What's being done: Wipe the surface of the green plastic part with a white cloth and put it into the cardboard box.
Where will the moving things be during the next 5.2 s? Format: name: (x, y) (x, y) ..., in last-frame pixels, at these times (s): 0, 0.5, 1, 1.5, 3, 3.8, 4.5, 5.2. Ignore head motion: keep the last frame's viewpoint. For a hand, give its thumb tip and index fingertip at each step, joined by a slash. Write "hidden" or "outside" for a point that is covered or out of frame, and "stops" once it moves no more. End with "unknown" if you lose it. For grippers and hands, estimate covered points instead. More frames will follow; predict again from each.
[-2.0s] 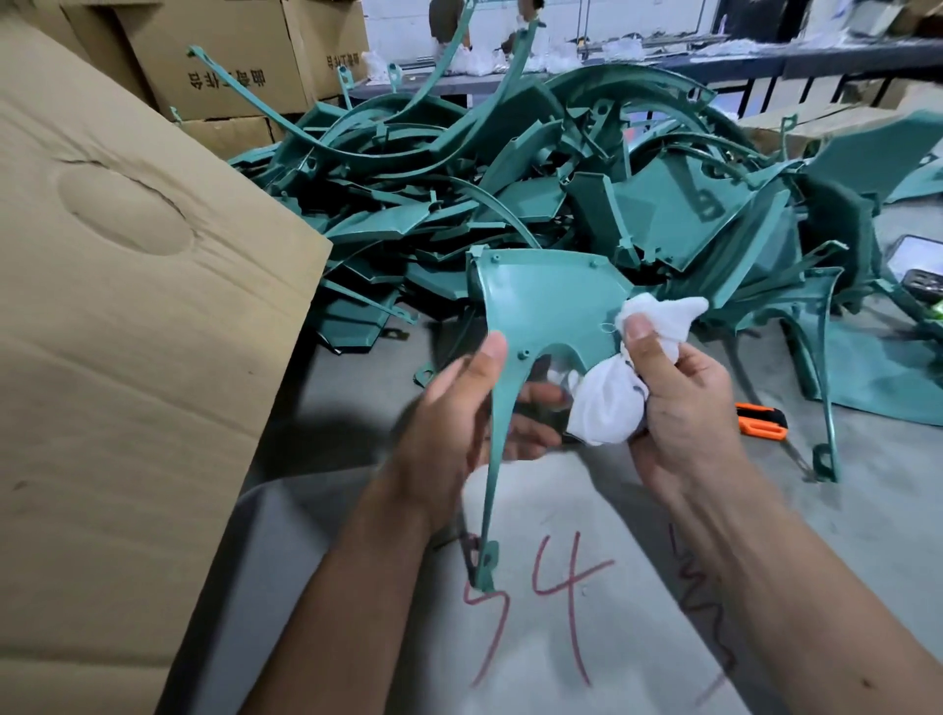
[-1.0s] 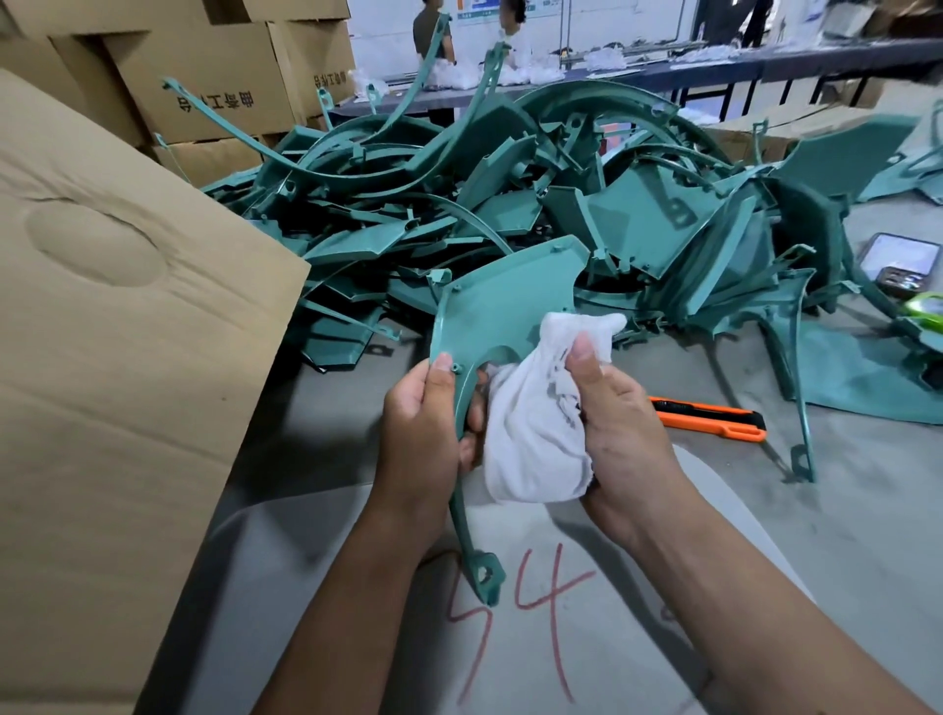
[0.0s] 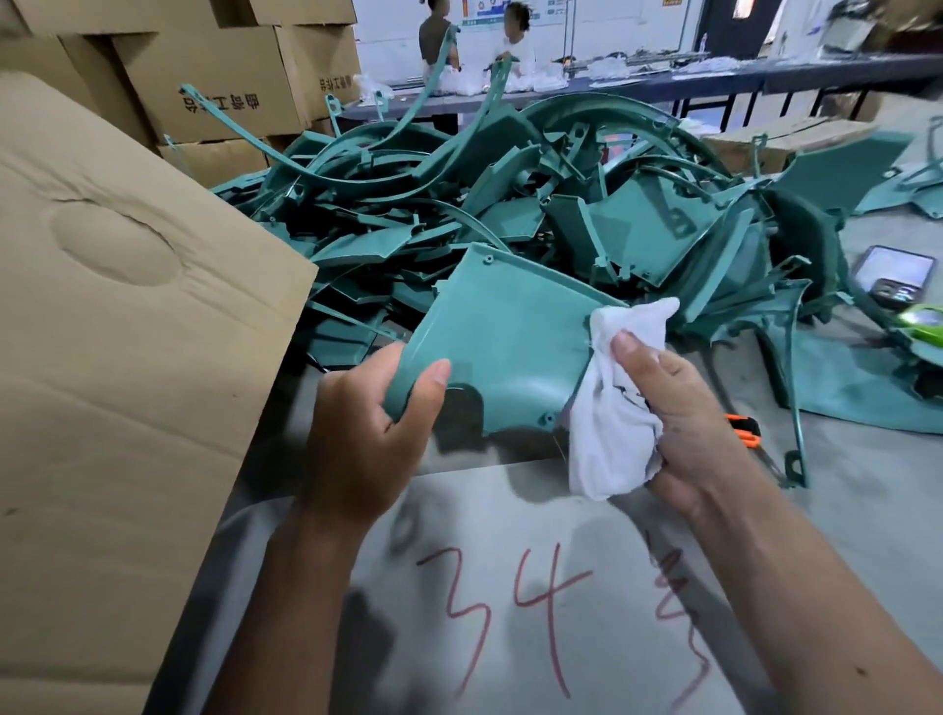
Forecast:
green plastic part: (504, 336) (523, 317) (494, 317) (517, 318) (495, 408) (502, 413) (505, 411) (515, 407)
white cloth: (613, 405) (611, 416) (539, 443) (585, 431) (581, 427) (579, 424) (575, 420) (595, 414)
left hand: (435, 356)/(418, 404) (494, 364)/(491, 378) (492, 366)/(496, 400) (523, 380)/(533, 395) (491, 411)/(492, 396) (509, 425)/(514, 404) (508, 417)/(511, 394) (508, 409)/(505, 391)
right hand: (606, 332)/(599, 371) (614, 349)/(608, 370) (532, 381)/(533, 404) (587, 361)/(574, 372) (544, 404)/(561, 408) (561, 359)/(553, 385) (574, 355)/(589, 419) (607, 343)/(598, 393)

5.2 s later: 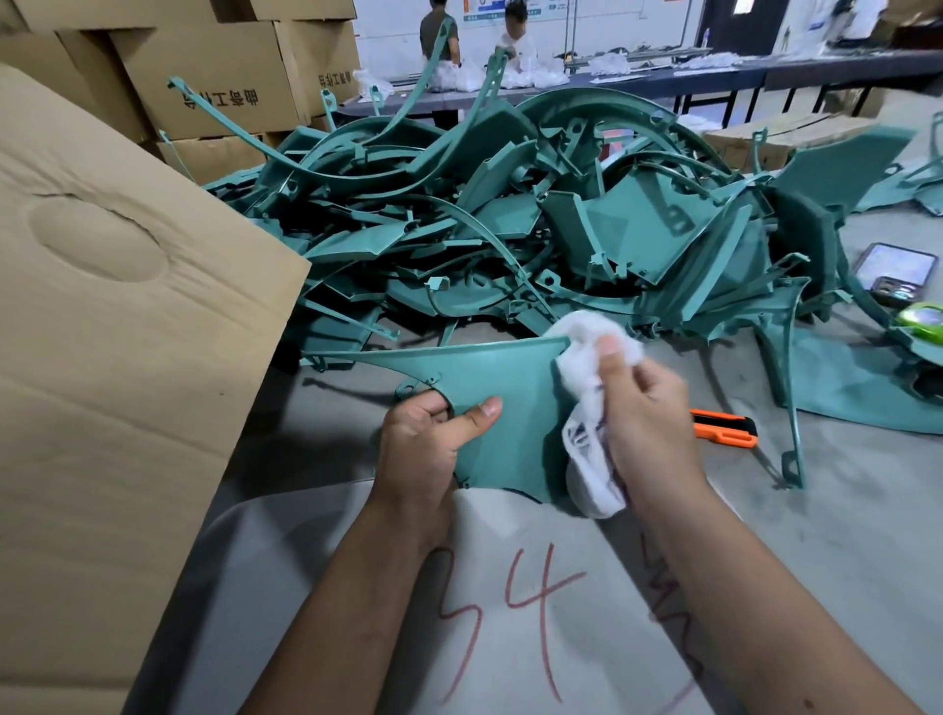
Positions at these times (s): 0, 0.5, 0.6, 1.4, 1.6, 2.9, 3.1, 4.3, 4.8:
green plastic part: (508, 405) (478, 389) (482, 384) (508, 346) (527, 339) (437, 328) (434, 325) (479, 200) outside
white cloth: (589, 413) (559, 416) (559, 407) (608, 403) (614, 403) (664, 372) (612, 382) (580, 540) (580, 540)
left hand: (501, 408)/(499, 390) (470, 396)/(473, 377) (467, 392)/(470, 371) (510, 401)/(505, 394) (526, 404)/(519, 404) (443, 362)/(440, 372) (435, 363)/(433, 382) (438, 127)/(396, 127) unknown
right hand: (602, 341)/(593, 392) (538, 381)/(572, 427) (543, 371)/(565, 421) (593, 352)/(587, 385) (630, 347)/(595, 376) (657, 336)/(640, 342) (598, 358)/(589, 354) (535, 250)/(554, 266) outside

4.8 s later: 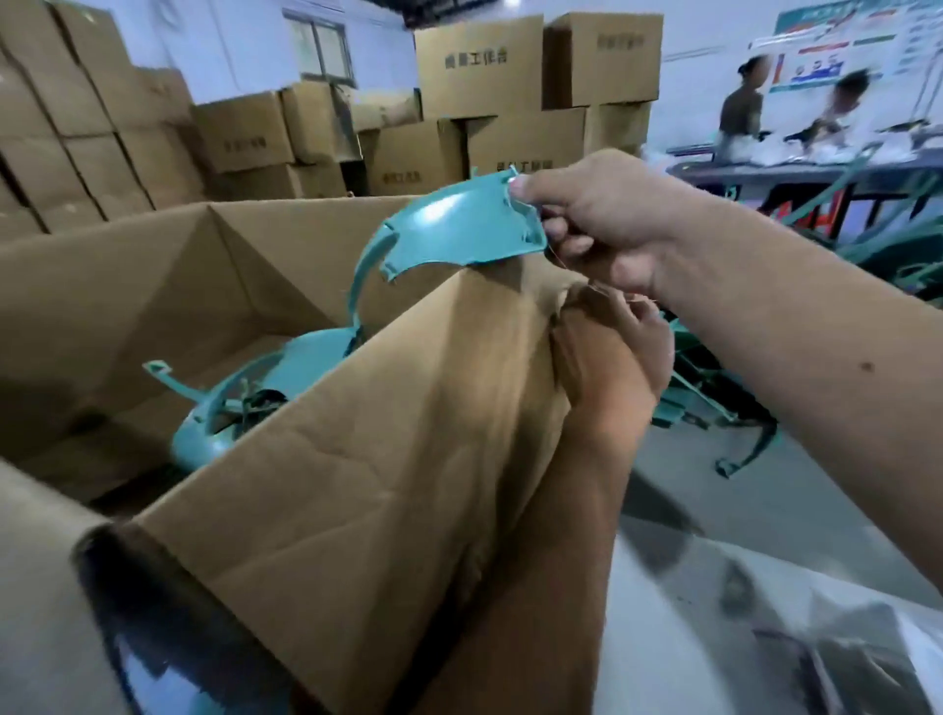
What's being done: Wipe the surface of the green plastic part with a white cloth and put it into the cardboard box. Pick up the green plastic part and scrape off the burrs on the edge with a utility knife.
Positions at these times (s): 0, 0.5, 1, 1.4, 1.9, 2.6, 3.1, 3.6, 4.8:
green plastic part: hidden hidden hidden hidden hidden (922, 265) outside outside outside
right hand: (518, 193)/(507, 207) (644, 228)/(636, 233) (880, 361)/(864, 387) (827, 287)/(848, 319) (868, 282)/(846, 263) (941, 258)/(942, 234) outside outside outside

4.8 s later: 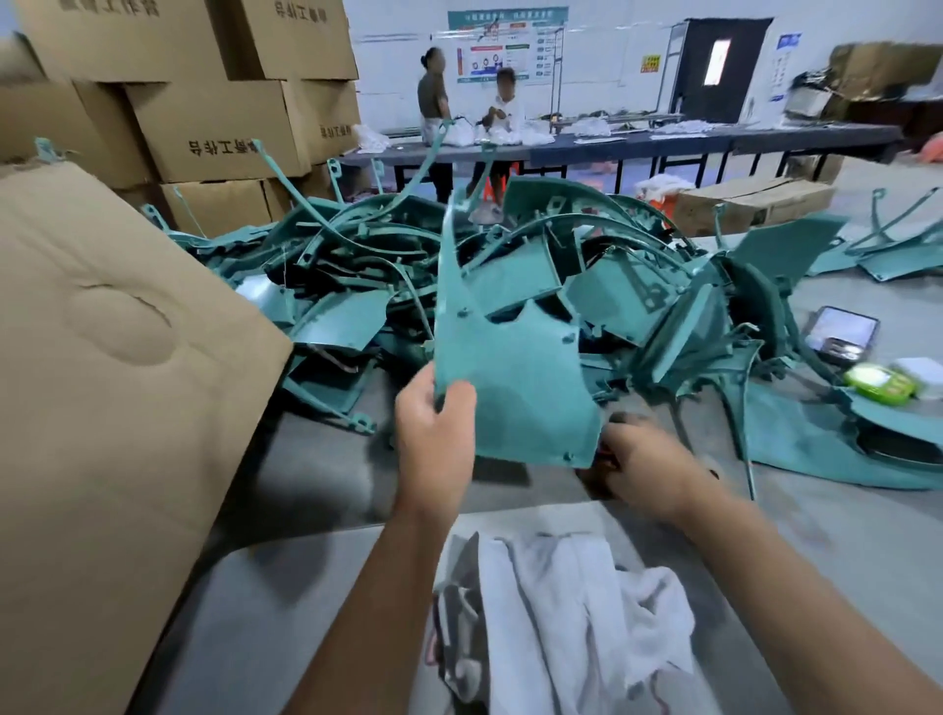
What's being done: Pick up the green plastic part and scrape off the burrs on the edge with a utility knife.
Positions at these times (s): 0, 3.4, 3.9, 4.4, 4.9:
green plastic part: (513, 380) hidden hidden (473, 452) (462, 458)
orange utility knife: (619, 442) (510, 433) (521, 426) (516, 431) (504, 471)
right hand: (588, 469)/(582, 444) (507, 433)/(513, 443) (522, 427)/(532, 441) (508, 431)/(506, 463) (498, 451)/(504, 496)

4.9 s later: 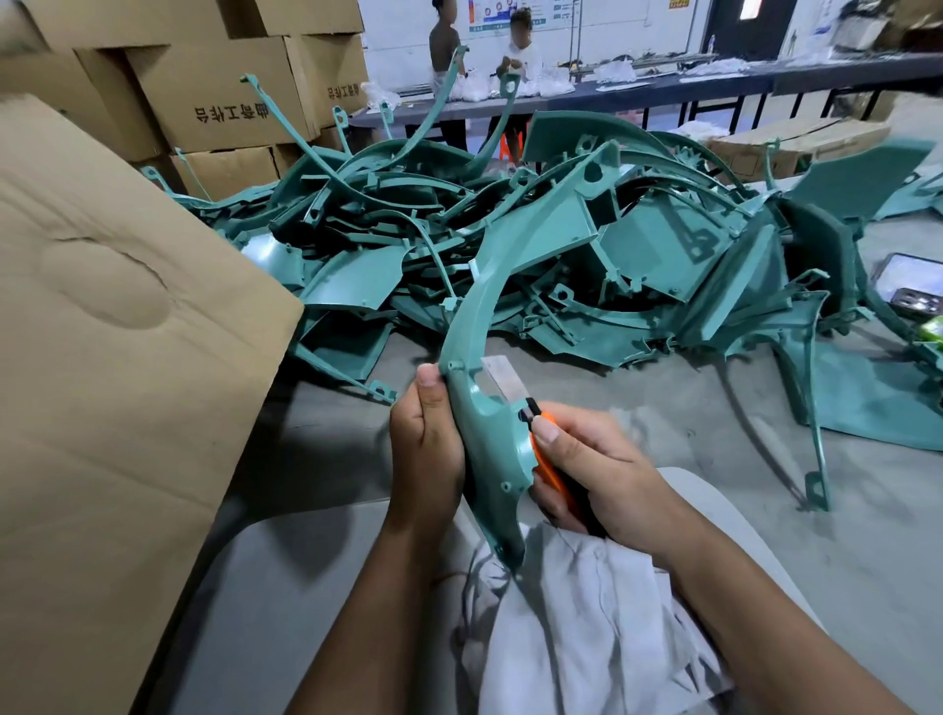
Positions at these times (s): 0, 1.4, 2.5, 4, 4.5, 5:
green plastic part: (489, 427) (482, 424) (474, 420) (472, 409) (467, 410) (454, 408)
orange utility knife: (542, 442) (544, 419) (539, 417) (547, 409) (538, 419) (545, 428)
left hand: (423, 363)/(471, 398) (428, 361)/(475, 396) (438, 367)/(474, 412) (428, 365)/(469, 403) (424, 365)/(466, 403) (406, 358)/(445, 399)
right hand: (531, 420)/(538, 469) (539, 410)/(553, 445) (535, 414)/(543, 439) (545, 403)/(553, 432) (531, 415)/(541, 440) (531, 424)/(543, 438)

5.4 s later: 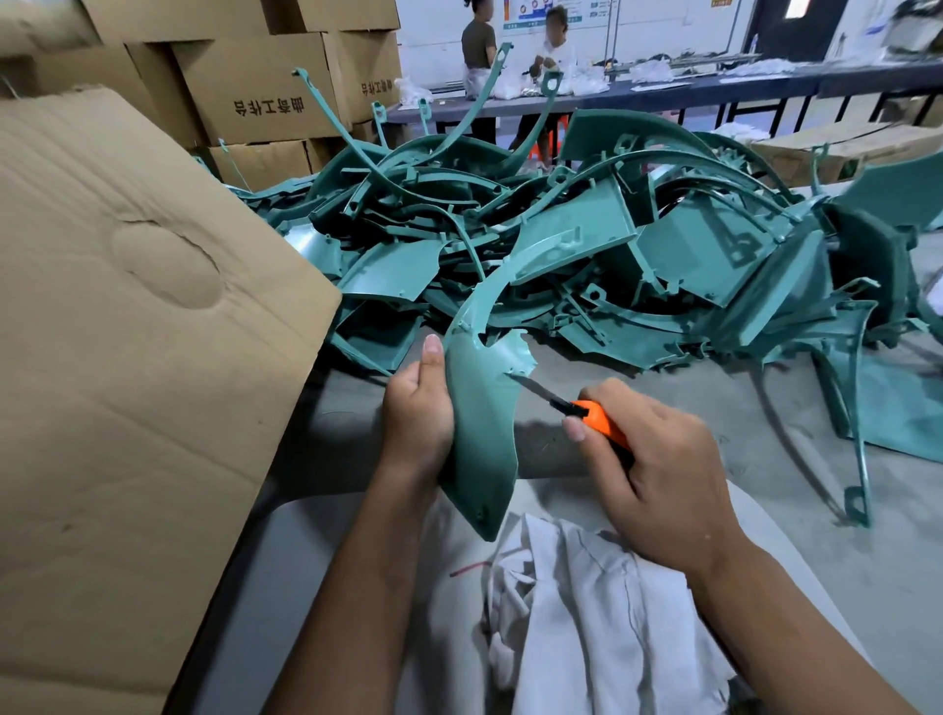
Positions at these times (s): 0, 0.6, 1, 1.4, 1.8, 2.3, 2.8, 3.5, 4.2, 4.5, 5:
green plastic part: (480, 410) (464, 404) (471, 404) (455, 391) (453, 296) (507, 308) (520, 314) (519, 314) (534, 344) (537, 441) (572, 433)
orange utility knife: (592, 417) (581, 482) (576, 461) (601, 460) (656, 384) (584, 421) (627, 394) (587, 426) (716, 369) (692, 424) (710, 422)
left hand: (427, 336)/(461, 385) (416, 328)/(440, 389) (421, 329)/(444, 393) (415, 316)/(460, 358) (400, 334)/(401, 327) (463, 335)/(455, 307) (468, 334)/(466, 299) (471, 338)/(464, 303) (469, 334)/(469, 317) (503, 372)/(516, 343) (548, 392)/(545, 383)
right hand: (578, 413)/(587, 428) (546, 472)/(569, 493) (546, 449)/(563, 464) (584, 440)/(582, 464) (648, 380)/(640, 424) (570, 418)/(590, 443) (616, 386)/(632, 422) (574, 423)/(590, 441) (698, 351)/(707, 408) (759, 334)/(646, 343) (656, 368)/(684, 394)

